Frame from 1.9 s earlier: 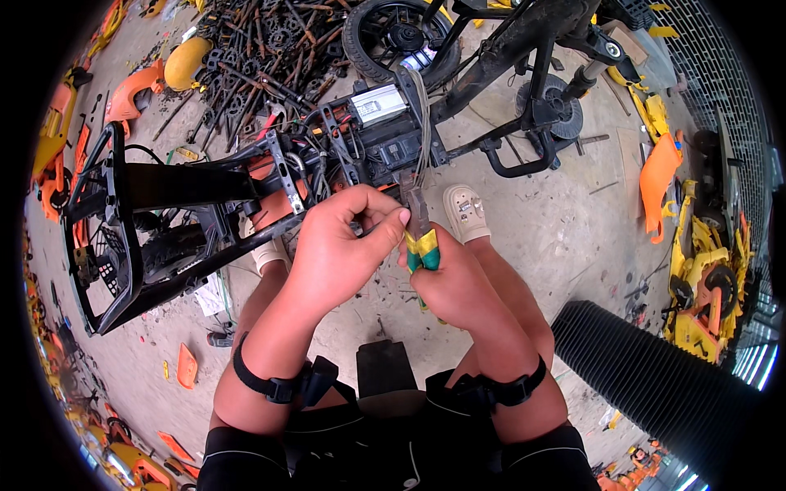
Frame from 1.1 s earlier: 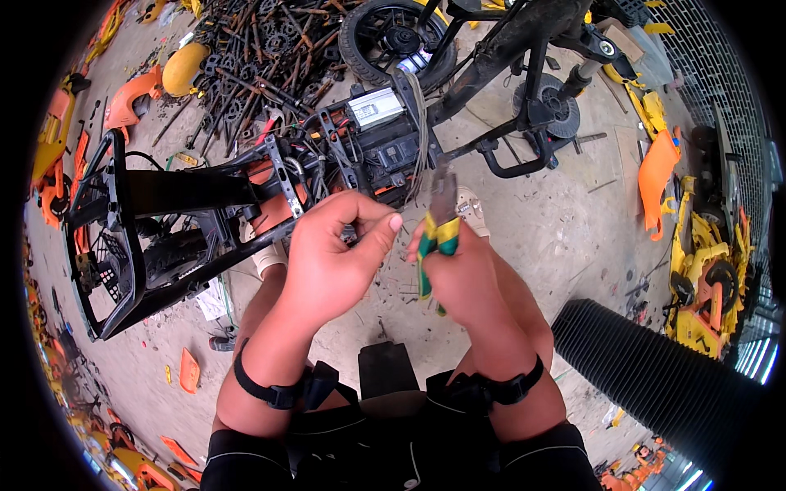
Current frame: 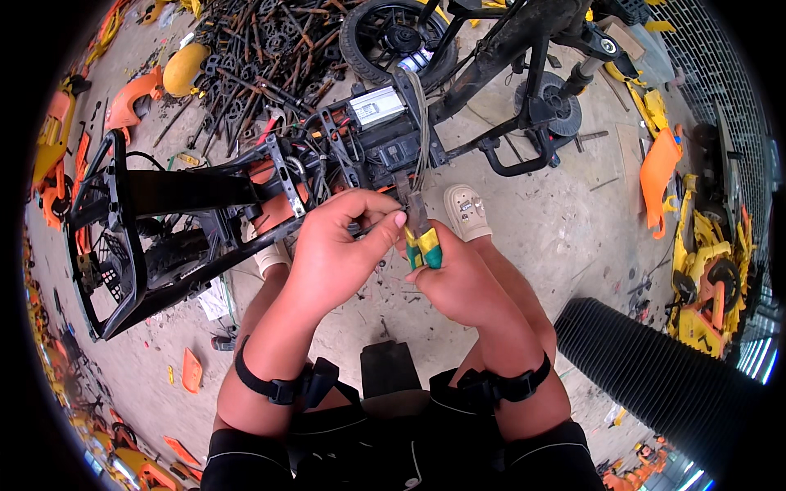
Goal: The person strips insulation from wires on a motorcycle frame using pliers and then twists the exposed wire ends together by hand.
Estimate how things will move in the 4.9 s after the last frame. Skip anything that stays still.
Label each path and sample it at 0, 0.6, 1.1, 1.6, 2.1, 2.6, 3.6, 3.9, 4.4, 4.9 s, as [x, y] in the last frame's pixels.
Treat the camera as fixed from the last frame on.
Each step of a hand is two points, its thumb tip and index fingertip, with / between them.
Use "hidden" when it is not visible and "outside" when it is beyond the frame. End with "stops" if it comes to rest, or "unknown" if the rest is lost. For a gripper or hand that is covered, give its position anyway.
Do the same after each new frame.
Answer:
pliers with green and yellow handles: [421, 237] [424, 237] [439, 228] [452, 222] [431, 235] [423, 234] [417, 235] stops
short dark wire: [403, 209] [376, 225] [382, 220] [366, 195] [374, 205] [393, 205] [402, 206] stops
left hand: [399, 220]/[396, 217] [398, 220]/[394, 219] [398, 220]/[391, 220] [383, 202]/[378, 192] [393, 210]/[396, 196] [400, 215]/[400, 205] [400, 220]/[395, 220] stops
right hand: [418, 270]/[408, 235] [421, 266]/[416, 242] [432, 254]/[426, 232] [445, 252]/[440, 229] [432, 258]/[423, 222] [421, 264]/[413, 224] [408, 269]/[397, 229] [409, 269]/[402, 229] [385, 256]/[391, 232] [384, 252]/[387, 235]

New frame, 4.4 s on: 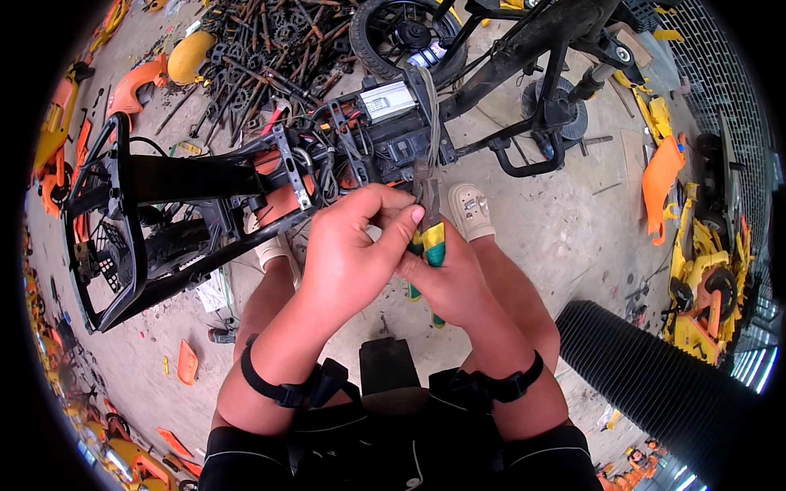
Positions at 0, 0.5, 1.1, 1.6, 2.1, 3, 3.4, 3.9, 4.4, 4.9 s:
pliers with green and yellow handles: [429, 233] [429, 237] [434, 227] [436, 233] [441, 236] [449, 228] [428, 235] [440, 231] [456, 223] [457, 224]
short dark wire: [416, 203] [418, 205] [412, 195] [417, 201] [418, 208] [387, 192] [389, 191] [392, 204] [378, 203] [371, 202]
thin red wire: hidden hidden hidden hidden [431, 204] [416, 208] [396, 217] [414, 207] [423, 198] [427, 197]
left hand: [416, 216]/[408, 214] [417, 217]/[411, 217] [401, 207]/[398, 202] [395, 208]/[397, 202] [396, 219]/[399, 212] [380, 195]/[384, 202] [382, 197]/[390, 203] [394, 209]/[394, 204] [393, 215]/[387, 199] [376, 213]/[391, 186]
right hand: [396, 253]/[402, 228] [395, 248]/[398, 231] [417, 244]/[421, 229] [427, 257]/[423, 237] [428, 264]/[420, 246] [438, 253]/[434, 234] [426, 260]/[417, 238] [432, 254]/[427, 232] [441, 246]/[438, 226] [441, 245]/[439, 225]

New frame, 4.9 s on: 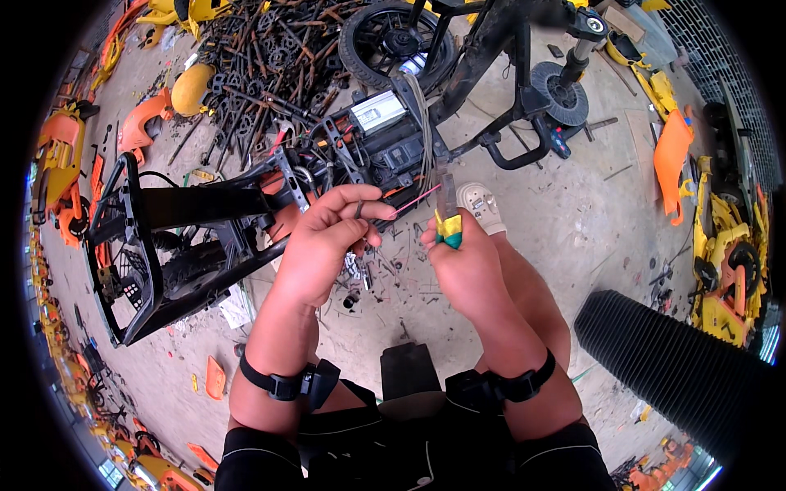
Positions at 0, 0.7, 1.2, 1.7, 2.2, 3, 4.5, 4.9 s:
pliers with green and yellow handles: [450, 223] [460, 221] [429, 232] [422, 237] [415, 239] [408, 241] [410, 236] [456, 209]
short dark wire: [359, 210] [356, 222] hidden hidden hidden hidden [351, 225] hidden
thin red wire: [416, 200] [435, 190] [400, 211] [397, 206] [395, 216] hidden hidden hidden
left hand: [363, 220]/[376, 193] [371, 223]/[380, 179] [381, 208]/[390, 199] [388, 216]/[389, 218] [389, 222]/[389, 223] [384, 224]/[382, 229] [376, 223]/[374, 228] [358, 197]/[360, 203]
right hand: [435, 246]/[432, 226] [443, 245]/[436, 218] [428, 256]/[420, 235] [420, 262]/[411, 235] [419, 262]/[411, 226] [393, 265]/[402, 250] [403, 241]/[419, 227] [430, 223]/[443, 218]

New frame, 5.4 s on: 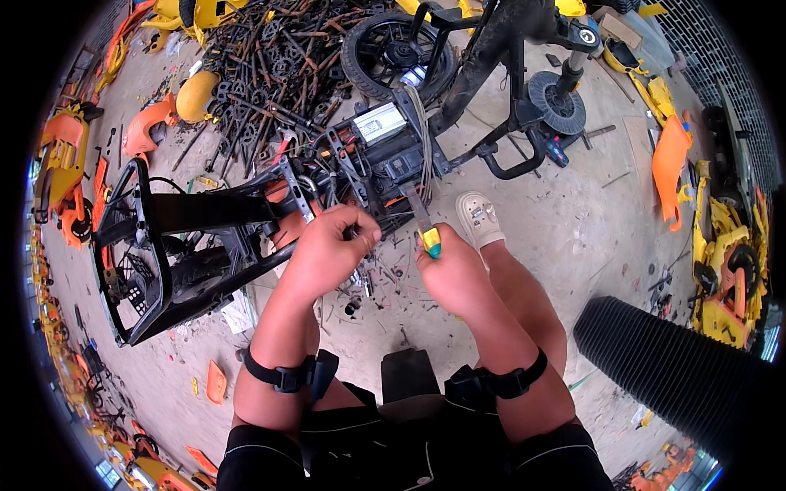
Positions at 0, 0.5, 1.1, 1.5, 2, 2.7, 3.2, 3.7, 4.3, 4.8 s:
pliers with green and yellow handles: [429, 234] [426, 244] [420, 247] [461, 217] [441, 230] [420, 236] [417, 242] [425, 252] [424, 254] [413, 235]
left hand: [378, 234]/[372, 233] [378, 248]/[363, 227] [380, 229]/[379, 231] [382, 250]/[370, 229] [344, 208]/[363, 176] [361, 202]/[370, 207] [359, 196]/[370, 218] [364, 208]/[375, 204] [341, 204]/[326, 223] [356, 204]/[351, 235]
right hand: [423, 254]/[430, 239] [437, 265]/[435, 239] [431, 267]/[430, 237] [448, 234]/[446, 214] [428, 280]/[394, 239] [411, 272]/[398, 241] [408, 278]/[396, 248] [410, 289]/[399, 255] [407, 292]/[397, 259] [390, 243]/[387, 235]

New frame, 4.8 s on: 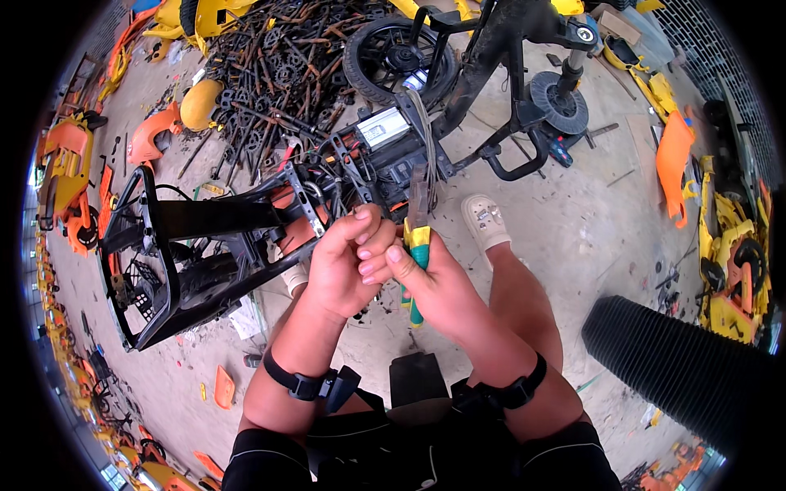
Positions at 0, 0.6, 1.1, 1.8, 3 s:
pliers with green and yellow handles: [418, 238] [436, 231] [431, 233] [430, 238] [408, 250]
short dark wire: [341, 210] [353, 219] [351, 215] [371, 196] [383, 224]
left hand: [360, 208]/[356, 239] [339, 211]/[359, 227] [342, 213]/[348, 238] [368, 201]/[393, 197] [382, 233]/[378, 229]
right hand: [395, 246]/[392, 239] [413, 238]/[410, 235] [407, 236]/[403, 238] [415, 272]/[408, 238] [391, 276]/[397, 259]

